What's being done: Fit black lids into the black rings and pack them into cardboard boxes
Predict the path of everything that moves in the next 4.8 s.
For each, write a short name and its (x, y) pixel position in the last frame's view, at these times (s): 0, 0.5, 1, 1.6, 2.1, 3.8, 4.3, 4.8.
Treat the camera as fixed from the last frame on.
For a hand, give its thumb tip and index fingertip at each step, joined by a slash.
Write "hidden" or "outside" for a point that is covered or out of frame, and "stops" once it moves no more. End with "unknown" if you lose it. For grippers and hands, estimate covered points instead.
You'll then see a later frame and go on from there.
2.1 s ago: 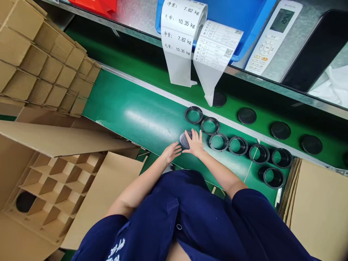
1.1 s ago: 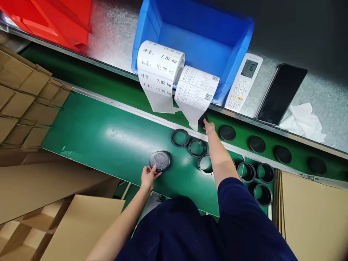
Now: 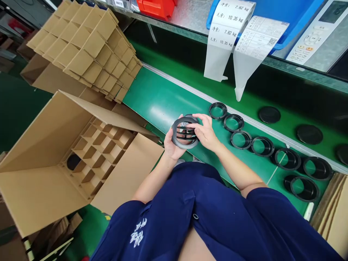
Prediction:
black round lid: hidden hidden (189, 121) (189, 121) (194, 122) (85, 147) hidden hidden
black round lid: (185, 132) (190, 136) (210, 109) (210, 114) (210, 117) (95, 138) hidden hidden
black ring: (218, 111) (218, 111) (218, 111) (214, 116) (210, 121) hidden hidden hidden
left hand: (174, 125)/(182, 116) (174, 129)/(188, 124) (182, 132)/(186, 131) (175, 147)/(179, 148) (197, 131)/(195, 115) (91, 148)/(87, 144) unknown
right hand: (195, 130)/(186, 128) (198, 136)/(188, 128) (202, 120)/(211, 103) (202, 109)/(207, 98) (206, 122)/(209, 108) (93, 143)/(90, 135) (125, 150)/(125, 149) (248, 137)/(249, 134)

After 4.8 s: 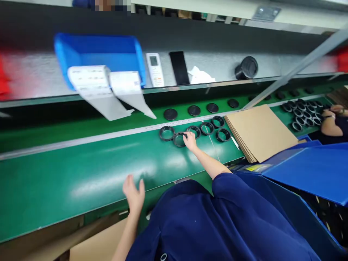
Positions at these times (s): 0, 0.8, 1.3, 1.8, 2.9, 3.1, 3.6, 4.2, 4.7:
black round lid: (170, 115) (166, 120) (162, 124) (154, 163) (157, 175) (165, 179) (171, 152) (171, 159) (171, 161)
black ring: (181, 140) (173, 150) (173, 152) (173, 152) (173, 152) (173, 152) hidden hidden hidden
left hand: (142, 183)/(133, 171) (170, 156)/(169, 152) (159, 146)/(154, 142) (135, 167)/(148, 154) (141, 178)/(153, 166) (154, 175)/(163, 167) (157, 179)/(160, 175) (154, 192)/(157, 188) (161, 181)/(160, 177)

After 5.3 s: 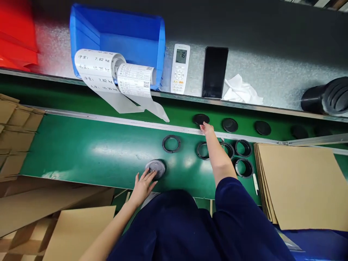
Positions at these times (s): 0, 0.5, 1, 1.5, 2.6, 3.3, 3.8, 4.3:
black round lid: (156, 169) hidden hidden hidden (152, 173) (158, 171) outside outside
black round lid: (201, 120) (141, 176) (137, 200) (140, 195) (170, 143) (174, 148) (151, 168) outside
black ring: (171, 144) (171, 144) (171, 144) (171, 144) hidden (174, 153) (149, 173) outside
left hand: (156, 181)/(158, 174) (119, 178)/(136, 160) (101, 205)/(130, 177) (104, 198)/(135, 173) (137, 170)/(147, 166) (167, 179)/(165, 162) outside outside
right hand: (201, 120)/(201, 123) (156, 177)/(152, 178) (143, 199)/(137, 191) (154, 186)/(142, 182) (166, 155)/(169, 136) (171, 155)/(170, 139) (149, 179)/(145, 157) outside

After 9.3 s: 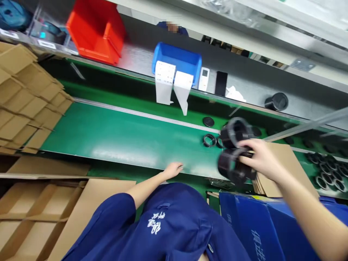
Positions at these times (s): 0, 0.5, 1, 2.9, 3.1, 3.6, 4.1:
bunch of black rings: (237, 151) (149, 136) stops
bunch of black rings: hidden hidden hidden hidden (194, 149) (184, 139) (188, 142)
left hand: (181, 169)/(183, 166) (127, 178)/(128, 178) (175, 159)/(174, 158) (184, 172)/(186, 172) (167, 168)/(168, 168) (147, 174)/(148, 174) (172, 156)/(169, 157)
right hand: (230, 156)/(225, 146) (146, 141)/(146, 137) (230, 140)/(229, 136) unknown

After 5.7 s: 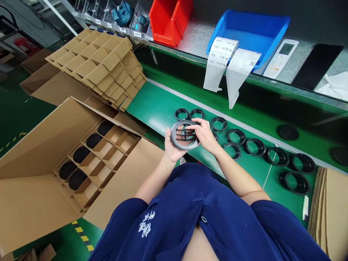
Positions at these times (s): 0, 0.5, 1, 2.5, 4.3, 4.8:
left hand: (169, 125)/(186, 122) (166, 131)/(180, 129) (169, 139)/(176, 139) (183, 143)/(178, 127) unknown

